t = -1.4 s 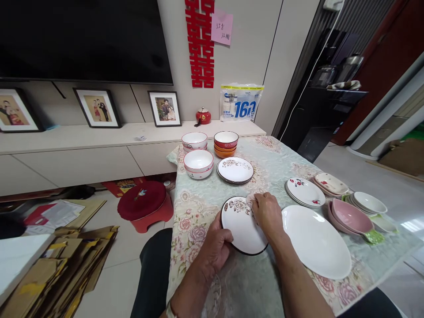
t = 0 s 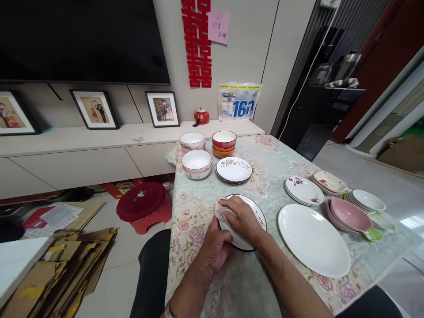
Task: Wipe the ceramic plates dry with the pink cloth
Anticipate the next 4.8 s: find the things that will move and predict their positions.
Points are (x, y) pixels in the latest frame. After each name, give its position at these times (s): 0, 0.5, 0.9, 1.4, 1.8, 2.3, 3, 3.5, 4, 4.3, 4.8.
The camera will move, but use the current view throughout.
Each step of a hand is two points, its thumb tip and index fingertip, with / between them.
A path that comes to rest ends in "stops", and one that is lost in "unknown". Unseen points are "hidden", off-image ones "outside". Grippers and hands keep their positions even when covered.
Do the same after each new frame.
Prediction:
pink cloth: (223, 215) (246, 198) (246, 199) (221, 216) (248, 203) (236, 197) (249, 200) (229, 228) (234, 204) (228, 226) (236, 228)
left hand: (232, 241)/(231, 207) (230, 235)/(230, 203) (232, 237)/(228, 202) (233, 240)/(234, 213) (232, 237)/(232, 205) (232, 238)/(232, 206) (231, 240)/(232, 206) (228, 220)/(232, 208) (223, 211)/(228, 204) stops
right hand: (228, 211)/(220, 204) (251, 200)/(249, 197) (249, 199)/(248, 199) (225, 215)/(217, 212) (250, 203)/(248, 200) (240, 201)/(237, 199) (251, 199)/(249, 197) (236, 229)/(229, 227) (238, 203)/(236, 202) (235, 227)/(230, 227) (248, 246)/(233, 227)

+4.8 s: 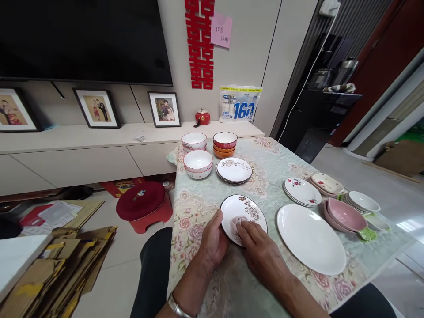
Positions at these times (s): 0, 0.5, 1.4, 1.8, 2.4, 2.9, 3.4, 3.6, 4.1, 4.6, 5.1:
white floral plate with dark rim: (243, 221) (253, 214) (238, 221) stops
pink cloth: (237, 226) (274, 208) (235, 189) (212, 211) (214, 217) (243, 223) (225, 220) (222, 210) (247, 207) (224, 205) (254, 212)
left hand: (223, 208)/(232, 206) (219, 205)/(230, 201) (231, 215)/(228, 203) (234, 229)/(231, 216) (211, 207)/(223, 207) (228, 213)/(229, 205) (230, 215)/(231, 207) (228, 213)/(229, 208) stops
right hand: (248, 244)/(233, 225) (263, 218)/(263, 206) (237, 196)/(233, 189) (213, 213)/(210, 217) (218, 227)/(214, 227) (248, 229)/(243, 233) (228, 222)/(227, 224) (226, 211)/(224, 211) (248, 212)/(243, 207) (228, 204)/(223, 201) (256, 216)/(252, 214)

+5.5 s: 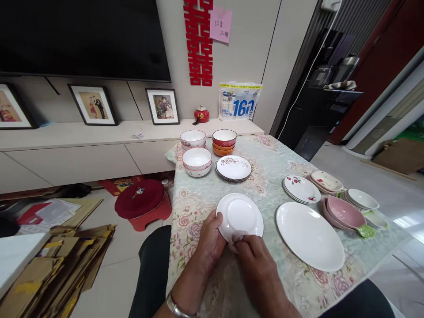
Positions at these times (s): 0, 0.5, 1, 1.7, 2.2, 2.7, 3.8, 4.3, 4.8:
pink cloth: (237, 238) (254, 206) (215, 204) (224, 204) (243, 214) (228, 209) (241, 209) (221, 215) (240, 205)
right hand: (242, 248)/(236, 246) (259, 207)/(256, 210) (219, 208)/(216, 209) (227, 208)/(220, 199) (242, 227)/(241, 210) (229, 223)/(227, 204) (237, 221)/(243, 203) (222, 225)/(218, 206) (241, 212)/(241, 196)

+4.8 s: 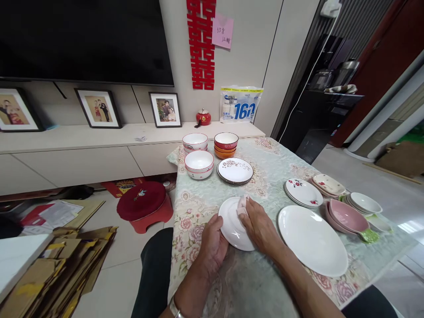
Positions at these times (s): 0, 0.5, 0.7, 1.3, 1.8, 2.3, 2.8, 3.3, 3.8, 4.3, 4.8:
white floral plate with dark rim: (241, 223) (242, 223) (242, 222) (244, 219) (250, 212) (236, 217) stops
pink cloth: (242, 208) (232, 225) (230, 220) (236, 222) (280, 205) (260, 204) (242, 206) (224, 219) (232, 199) (221, 220) (229, 194)
left hand: (228, 215)/(229, 212) (228, 216)/(228, 213) (228, 215)/(228, 212) (226, 211)/(230, 208) (231, 212)/(229, 203) (231, 216)/(229, 209) (228, 212)/(225, 204) (218, 208)/(233, 207) (215, 208)/(226, 203) (212, 207)/(232, 206) (216, 209)/(224, 204)
right hand: (243, 215)/(243, 199) (230, 248)/(232, 221) (233, 241)/(232, 213) (248, 231)/(237, 213) (264, 203)/(265, 197) (248, 206)/(252, 200) (240, 216)/(242, 202) (231, 232)/(222, 221) (236, 210)/(228, 198) (227, 234)/(217, 229) (232, 206)/(226, 194)

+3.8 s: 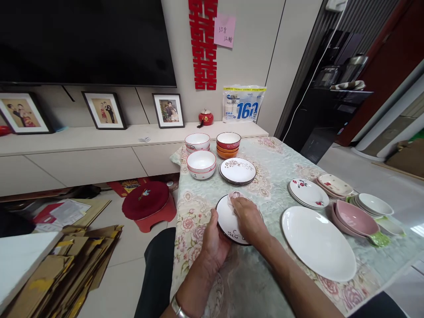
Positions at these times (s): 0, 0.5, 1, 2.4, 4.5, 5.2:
pink cloth: (234, 200) (223, 221) (231, 195) (237, 231) (233, 237) (229, 211)
right hand: (238, 211)/(230, 198) (229, 235)/(219, 230) (234, 207)/(228, 194) (243, 247)/(232, 237) (238, 251)/(229, 249) (234, 218)/(228, 215)

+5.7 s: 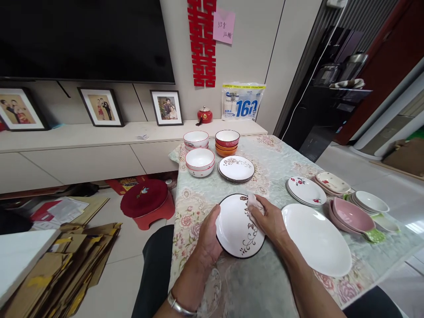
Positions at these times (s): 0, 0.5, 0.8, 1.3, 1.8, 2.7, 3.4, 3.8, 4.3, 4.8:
white floral plate with dark rim: (240, 225) (236, 214) (230, 214) (230, 212) (229, 211) (230, 212) (230, 211) (230, 212) (239, 223) (238, 223)
pink cloth: (254, 204) (259, 215) (258, 225) (258, 226) (257, 228) (256, 228) (254, 227) (253, 226) (263, 205) (237, 203)
left hand: (222, 205)/(228, 202) (225, 212)/(225, 200) (211, 206)/(220, 199) (206, 208)/(213, 196) (200, 212)/(215, 193) (200, 210)/(216, 194) (205, 207)/(217, 194) (215, 206)/(223, 197) (221, 206)/(232, 203) (219, 204)/(235, 201)
right hand: (251, 206)/(253, 196) (253, 204)/(253, 206) (250, 211)/(249, 210) (251, 212)/(248, 210) (248, 213)/(246, 210) (247, 213)/(246, 213) unknown

